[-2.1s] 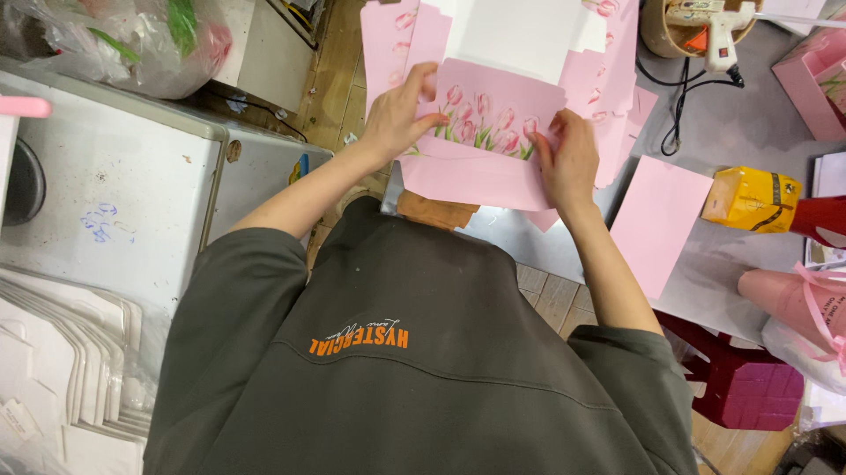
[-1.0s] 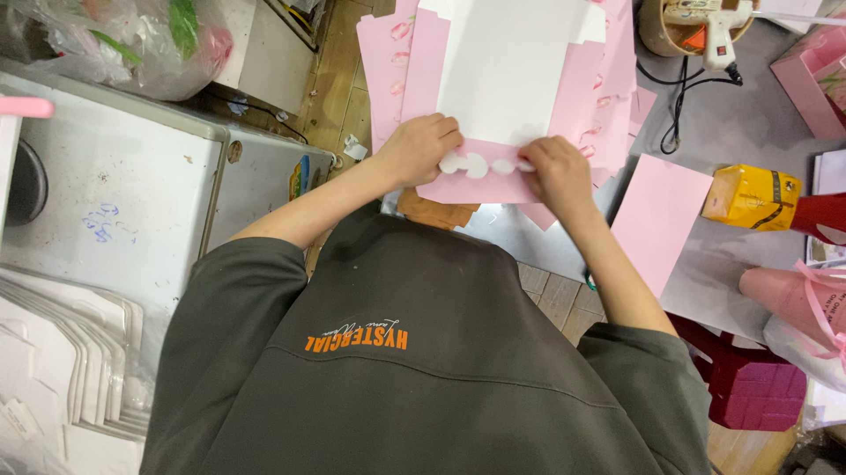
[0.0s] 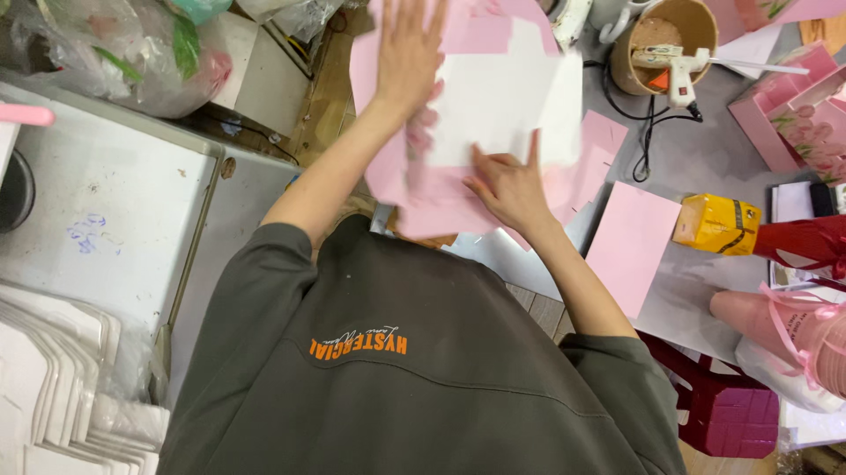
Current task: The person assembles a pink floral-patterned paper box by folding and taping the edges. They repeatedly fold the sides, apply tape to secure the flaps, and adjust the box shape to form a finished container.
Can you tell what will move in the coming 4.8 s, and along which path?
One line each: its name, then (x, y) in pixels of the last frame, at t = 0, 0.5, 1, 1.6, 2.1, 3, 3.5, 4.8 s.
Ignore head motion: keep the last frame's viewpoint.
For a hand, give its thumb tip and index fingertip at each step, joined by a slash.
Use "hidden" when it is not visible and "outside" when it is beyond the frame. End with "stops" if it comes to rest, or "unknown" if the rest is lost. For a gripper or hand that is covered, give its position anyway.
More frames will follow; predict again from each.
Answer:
pink tulip-patterned paper box: (489, 112) (471, 98) (474, 107) (482, 80) (480, 95) (475, 85) (480, 77) (488, 156)
left hand: (449, 27)/outside (436, 208)/(452, 130) (421, 158)/(427, 137) (453, 122)/(468, 53) (430, 130)/(441, 98) (457, 99)/(446, 31) (398, 22)/outside (427, 96)/(447, 74)
right hand: (468, 182)/(478, 148) (496, 219)/(485, 145) (526, 184)/(506, 160) (490, 131)/(514, 73) (504, 159)/(497, 151) (472, 116)/(512, 53) (447, 127)/(486, 62) (422, 192)/(461, 138)

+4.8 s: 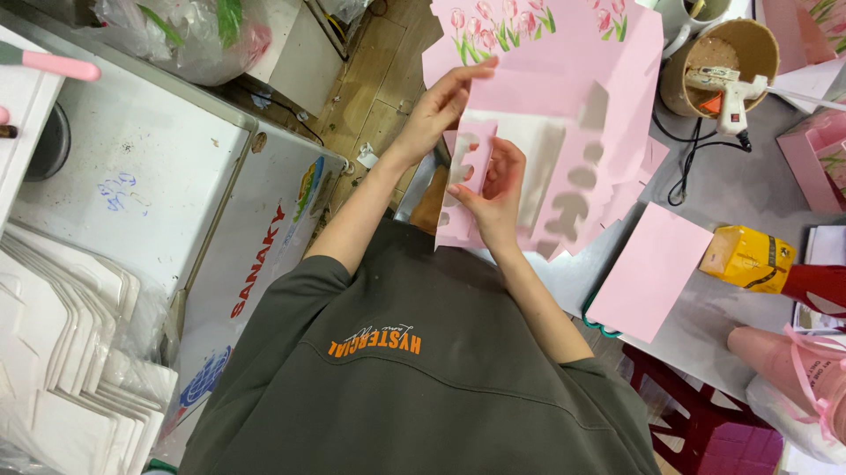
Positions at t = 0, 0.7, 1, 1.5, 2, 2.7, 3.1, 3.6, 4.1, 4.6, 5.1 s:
pink tulip-patterned paper box: (522, 161) (511, 180) (511, 182) (517, 190) (512, 203) (510, 204) (509, 204) (499, 199) (497, 199) (493, 191) (484, 165)
left hand: (469, 93)/(492, 72) (478, 119)/(485, 97) (482, 116)/(494, 91) (500, 119)/(505, 98) (480, 132)/(495, 132) (478, 136)/(493, 131) (486, 137)/(492, 125) (450, 127)/(467, 128) (477, 161)/(469, 133) (496, 142)/(493, 104) (566, 142)/(604, 96)
right hand: (449, 189)/(496, 140) (570, 184)/(578, 153) (580, 180)/(597, 152) (587, 166)/(592, 160) (580, 195)/(591, 179) (570, 209)/(597, 164) (570, 210)/(596, 162) (561, 200)/(583, 154) (558, 192)/(582, 157) (577, 178)/(579, 159) (551, 146)/(555, 98)

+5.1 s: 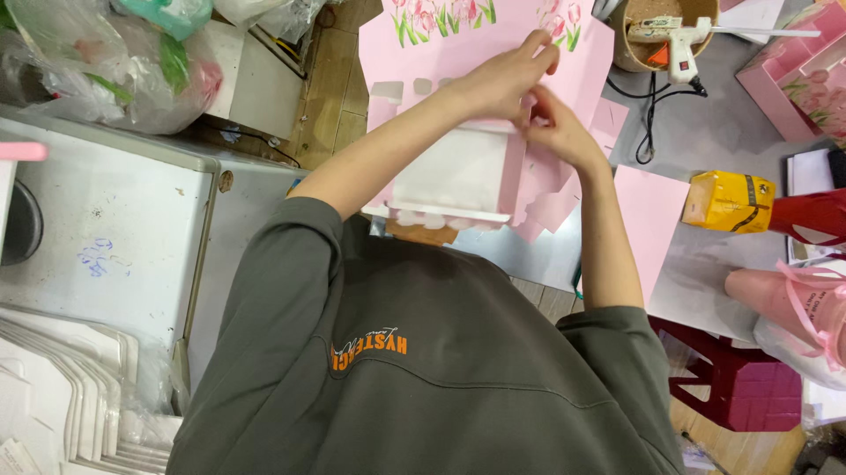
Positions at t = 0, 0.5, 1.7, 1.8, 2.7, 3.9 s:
pink tulip-patterned paper box: (452, 158) (433, 199) (470, 256) (467, 257) (480, 164) (474, 247)
left hand: (528, 120)/(554, 67) (413, 85)/(413, 42) (435, 166)/(432, 161) (429, 169)/(424, 169) (422, 157)/(424, 128) (432, 178)/(436, 178)
right hand: (514, 126)/(508, 78) (525, 170)/(507, 164) (535, 215)/(535, 208) (527, 217)/(537, 211) (579, 145)/(592, 144) (539, 203)/(539, 188)

